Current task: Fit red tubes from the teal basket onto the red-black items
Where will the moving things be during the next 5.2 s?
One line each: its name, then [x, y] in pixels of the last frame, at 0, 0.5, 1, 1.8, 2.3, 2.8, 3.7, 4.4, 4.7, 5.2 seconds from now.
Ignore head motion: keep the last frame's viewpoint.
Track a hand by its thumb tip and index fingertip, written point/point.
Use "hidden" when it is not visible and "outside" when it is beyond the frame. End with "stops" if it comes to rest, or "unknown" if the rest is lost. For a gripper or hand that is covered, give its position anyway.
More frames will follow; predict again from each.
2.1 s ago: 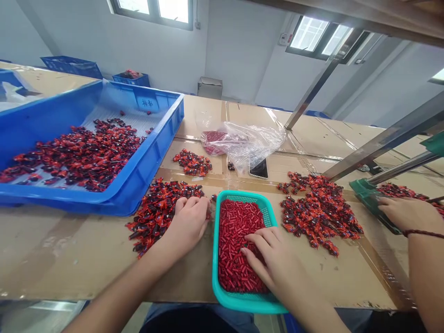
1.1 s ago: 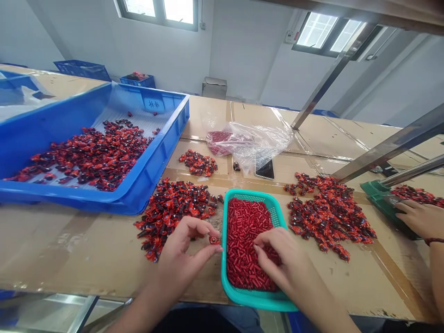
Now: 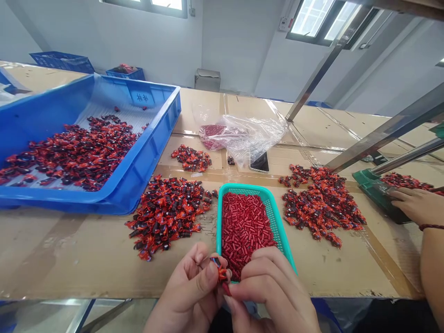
red-black plastic item: [220, 270] [226, 292] [239, 304] hidden hidden hidden hidden hidden hidden hidden
red-black plastic item: hidden hidden hidden hidden [212, 259] [217, 264] [234, 319] hidden hidden hidden
red-black plastic item: hidden hidden hidden hidden hidden hidden hidden [208, 211] [209, 245] [216, 269]
small red tube: [226, 289] [232, 310] [246, 323] hidden hidden hidden hidden hidden hidden hidden
small red tube: hidden hidden hidden hidden [238, 256] [231, 280] hidden hidden hidden hidden
left hand: [217, 264]/[205, 260] [231, 292]/[205, 279] unknown
right hand: [236, 279]/[236, 299] [223, 307]/[230, 284] [232, 314]/[227, 295] [245, 235]/[238, 231] [243, 253]/[238, 256] [233, 284]/[234, 287] [232, 321]/[227, 311] [264, 232]/[254, 223] [239, 241]/[232, 244] [242, 240]/[237, 249]

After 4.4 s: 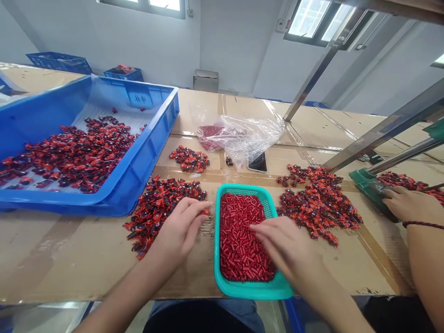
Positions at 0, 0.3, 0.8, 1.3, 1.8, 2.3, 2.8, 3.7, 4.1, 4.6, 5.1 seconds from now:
red-black plastic item: [205, 212] [206, 246] [213, 270] [218, 275] [226, 284] [238, 314] [239, 295] hidden hidden hidden hidden
red-black plastic item: hidden hidden hidden hidden hidden hidden hidden [206, 251] [211, 267] [221, 291] [248, 278]
small red tube: hidden hidden hidden [226, 276] [228, 288] hidden hidden hidden hidden hidden hidden
left hand: [201, 215]/[213, 210] [209, 250]/[206, 245] [210, 270]/[201, 282] [213, 271]/[206, 299] [210, 278]/[202, 332] unknown
right hand: [261, 233]/[251, 224] [237, 242]/[229, 245] [240, 241]/[235, 250] [238, 273]/[231, 286] [231, 289]/[231, 282] [225, 330]/[215, 321] [239, 305]/[225, 299] [246, 234]/[242, 243] [237, 264]/[233, 265] [217, 297]/[225, 278] [239, 295]/[229, 278]

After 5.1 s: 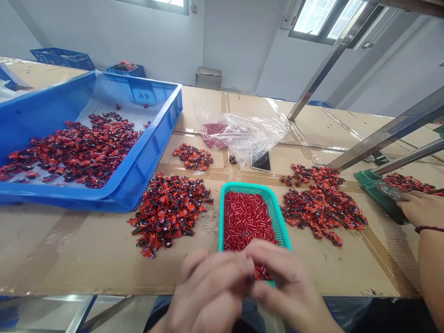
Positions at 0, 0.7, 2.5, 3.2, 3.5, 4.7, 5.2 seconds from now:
red-black plastic item: hidden hidden hidden hidden hidden [224, 274] [269, 245]
left hand: [224, 278]/[243, 284] [207, 201]/[211, 201] unknown
right hand: [248, 291]/[235, 275] [244, 238]/[240, 231] [217, 299]/[222, 276] [293, 215]/[295, 212] [289, 221]/[289, 212] [232, 285]/[231, 286] [226, 284]/[231, 272]

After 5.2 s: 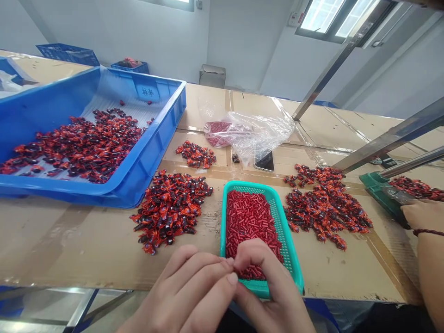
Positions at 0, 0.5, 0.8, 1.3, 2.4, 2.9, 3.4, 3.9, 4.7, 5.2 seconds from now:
red-black plastic item: [271, 245] [299, 227] [311, 220] hidden hidden hidden hidden hidden hidden hidden
red-black plastic item: hidden hidden hidden hidden [213, 246] [225, 270] [232, 290] [255, 289] hidden hidden
small red tube: hidden hidden hidden hidden [252, 246] [233, 273] hidden hidden hidden hidden
right hand: [228, 283]/[234, 272] [253, 315]/[231, 294] [304, 225]/[304, 216] [252, 238]/[247, 234] [257, 249]/[251, 249] [238, 275]/[237, 277] [228, 306]/[235, 289] [262, 295]/[245, 284] [251, 240]/[242, 238] [255, 235]/[249, 241]

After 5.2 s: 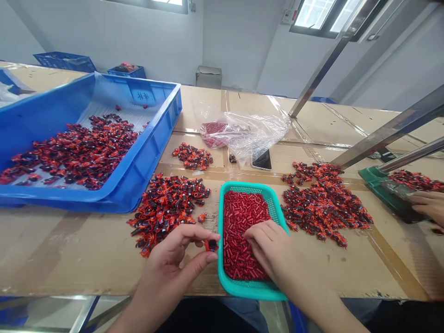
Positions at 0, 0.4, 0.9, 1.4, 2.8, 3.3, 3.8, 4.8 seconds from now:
red-black plastic item: [212, 244] [222, 271] [228, 284] [251, 293] hidden hidden hidden hidden
red-black plastic item: [202, 217] [202, 217] [202, 217] [202, 217] [215, 263] [226, 284] [242, 294] hidden
left hand: [209, 248]/[211, 241] [210, 269]/[219, 281] [209, 281]/[225, 292] unknown
right hand: [253, 235]/[247, 242] [250, 268]/[248, 276] [220, 316]/[222, 272] [246, 302]/[230, 279] [237, 268]/[236, 269] [222, 288]/[228, 278] [243, 300]/[234, 288] [251, 233]/[249, 241]

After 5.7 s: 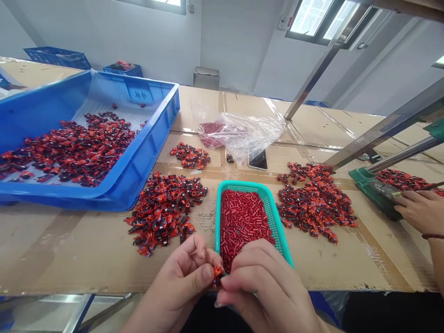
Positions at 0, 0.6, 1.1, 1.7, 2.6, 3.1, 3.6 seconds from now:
red-black plastic item: [217, 274] [226, 311] hidden hidden hidden hidden hidden
red-black plastic item: hidden hidden hidden [192, 242] [223, 286] [238, 276] hidden
left hand: [217, 264]/[204, 266] [231, 303]/[199, 288] [185, 226]/[196, 231] [202, 243]/[199, 240] [199, 295]/[215, 304] [211, 294]/[224, 294] [184, 234]/[187, 235]
right hand: [223, 296]/[225, 293] [209, 332]/[208, 281] [288, 207]/[289, 197] [245, 232]/[243, 237] [212, 290]/[223, 268] [238, 292]/[225, 277] [289, 207]/[293, 196]

